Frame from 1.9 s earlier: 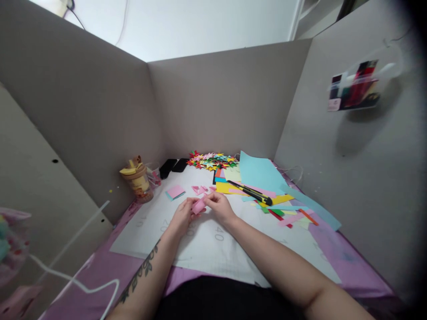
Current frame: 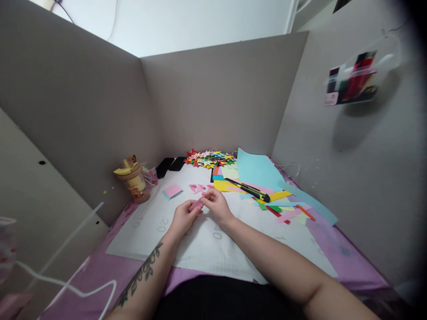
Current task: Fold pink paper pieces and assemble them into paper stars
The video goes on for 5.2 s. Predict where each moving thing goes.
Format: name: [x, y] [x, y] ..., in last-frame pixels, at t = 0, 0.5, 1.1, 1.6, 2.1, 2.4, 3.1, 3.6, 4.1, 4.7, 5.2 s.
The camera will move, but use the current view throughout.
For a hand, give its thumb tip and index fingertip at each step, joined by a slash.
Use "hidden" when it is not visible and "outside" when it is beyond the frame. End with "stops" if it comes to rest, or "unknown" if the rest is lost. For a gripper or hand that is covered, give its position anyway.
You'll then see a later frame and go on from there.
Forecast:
pink paper square: [197, 204] [197, 205] [198, 205] [197, 205] [200, 204] [199, 201] [198, 196] [199, 197] [200, 197] [197, 201] [201, 195]
left hand: [202, 206]/[201, 206] [202, 208]/[203, 208] [202, 209]/[201, 211] [202, 209]/[202, 208] [201, 206]/[202, 212] [199, 205]/[200, 211] [197, 203]/[199, 207] [200, 206]/[200, 211] [199, 206]/[199, 211] [200, 208]/[197, 197] [198, 207]/[193, 195]
right hand: [202, 199]/[206, 197] [203, 198]/[208, 197] [202, 199]/[207, 197] [202, 199]/[207, 198] [202, 200]/[206, 199] [200, 203]/[203, 195] [206, 193]/[210, 189] [205, 194]/[206, 200] [206, 193]/[209, 196] [202, 200]/[203, 204] [207, 193]/[209, 198]

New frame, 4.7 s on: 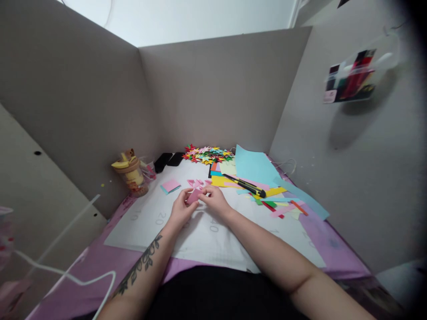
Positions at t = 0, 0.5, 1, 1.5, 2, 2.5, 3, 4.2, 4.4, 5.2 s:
pink paper square: [194, 196] [199, 189] [197, 192] [197, 193] [197, 193] [197, 195] [199, 200] [192, 209] stops
left hand: [198, 202]/[194, 191] [196, 201]/[191, 190] [197, 201]/[192, 195] [192, 201]/[191, 196] [193, 201]/[193, 201] [193, 202]/[193, 195] [194, 202]/[192, 192] [186, 224]/[197, 219] stops
right hand: [200, 195]/[201, 198] [204, 188]/[207, 192] [198, 195]/[197, 197] [207, 185]/[206, 185] [205, 184]/[205, 189] [202, 192]/[202, 196] [209, 198]/[198, 191] [199, 211]/[198, 215] [198, 210]/[198, 212] [197, 208]/[197, 210]

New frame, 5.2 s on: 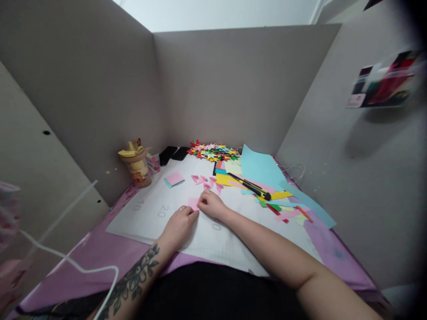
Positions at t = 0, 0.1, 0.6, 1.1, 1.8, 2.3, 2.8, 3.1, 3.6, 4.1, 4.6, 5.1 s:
left hand: [192, 220]/[200, 215] [192, 219]/[200, 215] [191, 219]/[199, 216] [191, 220]/[199, 216] [191, 211]/[193, 211] [193, 213]/[194, 216] [194, 210]/[196, 214] [194, 207]/[194, 211] [192, 207]/[193, 211] [192, 207]/[192, 210] [187, 204]/[190, 201] [186, 205]/[189, 200]
right hand: [200, 203]/[200, 206] [200, 204]/[200, 205] [200, 204]/[203, 201] [203, 202]/[202, 200] [201, 202]/[198, 202] [205, 218]/[197, 218] [208, 221]/[197, 221] [212, 219]/[198, 218] [211, 219]/[197, 219] [211, 219]/[197, 217] [197, 230]/[190, 212] [197, 225]/[191, 215]

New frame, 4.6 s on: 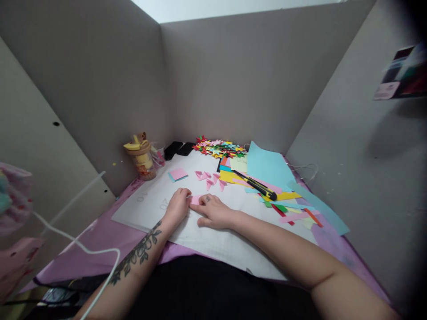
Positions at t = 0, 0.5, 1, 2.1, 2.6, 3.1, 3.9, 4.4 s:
left hand: [189, 198]/[191, 196] [187, 199]/[190, 195] [192, 202]/[195, 202] [190, 200]/[194, 198] [192, 200]/[195, 198] [194, 209]/[205, 209] [197, 212]/[204, 215] [198, 213]/[208, 210]
right hand: [197, 225]/[190, 206] [197, 220]/[191, 210] [206, 215]/[202, 212] [199, 212]/[196, 201] [200, 204]/[195, 204] [207, 207]/[204, 208] [208, 201]/[208, 203] [208, 201]/[208, 203]

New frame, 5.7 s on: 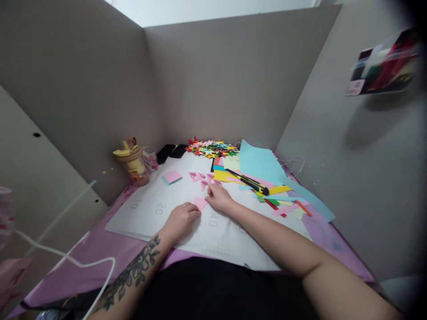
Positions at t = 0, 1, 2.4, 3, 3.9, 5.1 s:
left hand: [194, 216]/[203, 215] [193, 217]/[202, 217] [194, 208]/[196, 209] [192, 206]/[193, 207] [192, 204]/[191, 207] [194, 203]/[193, 206]
right hand: [207, 197]/[209, 195] [208, 213]/[202, 216] [210, 213]/[198, 215] [206, 215]/[196, 217] [204, 217]/[195, 219] [206, 217]/[195, 220]

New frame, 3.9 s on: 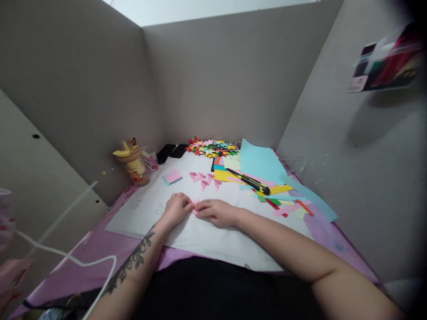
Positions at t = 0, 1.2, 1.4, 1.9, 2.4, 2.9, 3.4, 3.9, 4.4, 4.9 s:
pink paper square: [195, 206] [196, 208] [196, 208] [195, 208] [192, 208] [194, 207] [195, 207] [194, 198] stops
left hand: [193, 204]/[191, 207] [194, 203]/[193, 206] [194, 203]/[194, 206] [194, 203]/[191, 202] [183, 197]/[184, 193] [188, 201]/[189, 197] [186, 196]/[189, 195] [190, 199]/[191, 200] [193, 198]/[191, 198] [192, 199]/[191, 194]
right hand: [204, 217]/[196, 219] [206, 217]/[195, 220] [207, 217]/[195, 220] [206, 218]/[194, 221] [205, 218]/[195, 221] [208, 218]/[196, 224] [206, 218]/[198, 226] [208, 200]/[202, 197] [201, 203]/[203, 206] [198, 202]/[199, 206]

